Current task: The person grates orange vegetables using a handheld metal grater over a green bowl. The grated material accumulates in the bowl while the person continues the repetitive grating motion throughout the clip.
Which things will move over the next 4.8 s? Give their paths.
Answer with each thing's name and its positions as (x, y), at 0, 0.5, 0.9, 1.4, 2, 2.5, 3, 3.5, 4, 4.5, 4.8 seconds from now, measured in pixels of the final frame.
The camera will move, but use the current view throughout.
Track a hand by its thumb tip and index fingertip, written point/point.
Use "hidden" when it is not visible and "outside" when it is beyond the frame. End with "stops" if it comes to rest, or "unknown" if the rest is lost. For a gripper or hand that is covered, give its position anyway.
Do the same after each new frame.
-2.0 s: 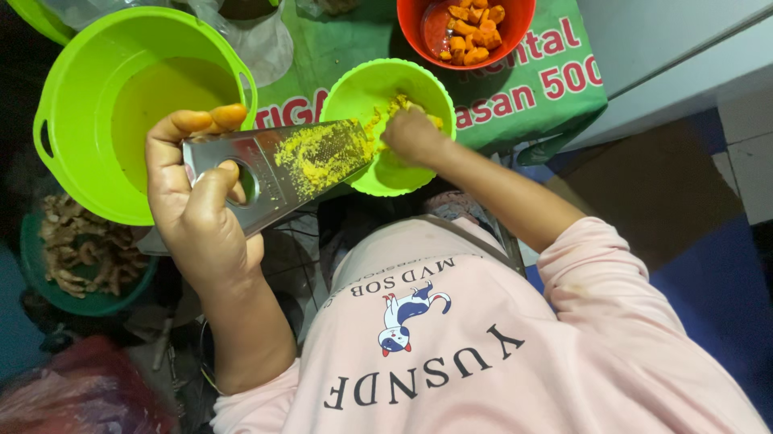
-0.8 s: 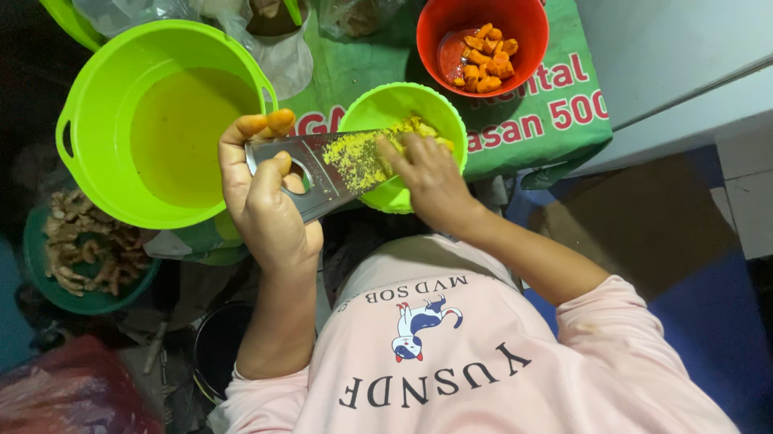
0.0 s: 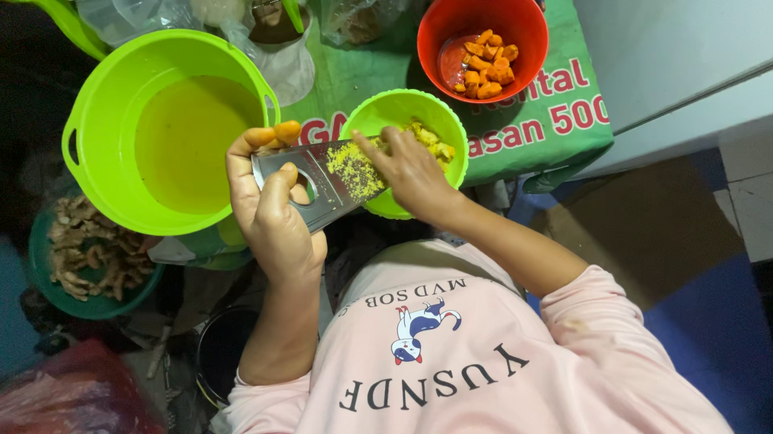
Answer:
metal hand grater: (326, 180) (327, 175) (326, 176) (330, 175) (313, 185) (293, 192) (296, 192) (296, 193) (303, 192) (304, 187) (296, 190)
small peeled yellow ginger piece: hidden hidden hidden hidden (391, 161) (369, 167) (367, 173) (363, 173) (400, 155) stops
left hand: (290, 170)/(266, 131) (289, 168)/(265, 130) (287, 168)/(263, 130) (291, 168)/(266, 130) (282, 172)/(259, 140) (267, 177)/(247, 149) (261, 172)/(244, 147) (264, 172)/(247, 149) (230, 161)/(242, 138) (216, 157)/(223, 123) (215, 161)/(231, 134)
right hand: (391, 164)/(354, 131) (414, 158)/(399, 134) (414, 177)/(409, 151) (418, 168)/(422, 147) (393, 163)/(387, 152) (380, 171)/(372, 165) (377, 176)/(370, 171) (375, 176)/(366, 170) (402, 156)/(398, 152) stops

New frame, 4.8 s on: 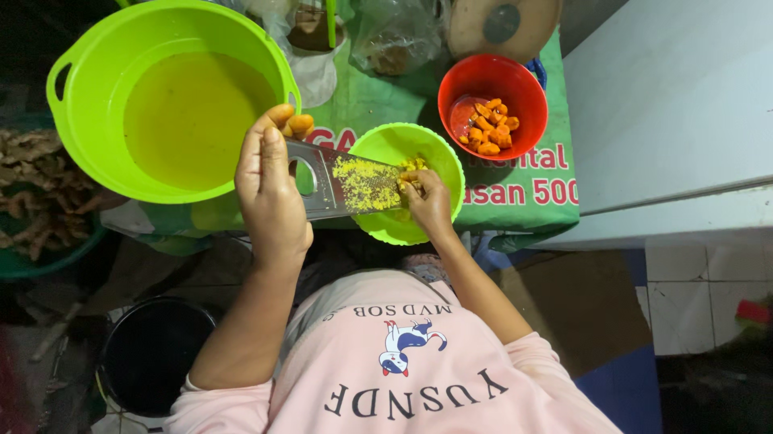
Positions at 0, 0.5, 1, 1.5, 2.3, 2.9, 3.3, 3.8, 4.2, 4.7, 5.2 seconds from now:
small peeled yellow ginger piece: (403, 181) (371, 189) (363, 189) (368, 188) (376, 185) (390, 179) (365, 190) (366, 190) (396, 177) stops
left hand: (271, 131)/(291, 111) (263, 133)/(282, 113) (267, 134)/(287, 116) (266, 136)/(284, 118) stops
right hand: (406, 185)/(406, 176) (382, 193)/(376, 187) (380, 200)/(371, 189) (380, 194)/(373, 186) (385, 186)/(381, 179) (392, 178)/(389, 172) (377, 197)/(371, 188) (378, 196)/(371, 189) (396, 178)/(396, 172) (394, 174)/(393, 169) (391, 177)/(389, 173)

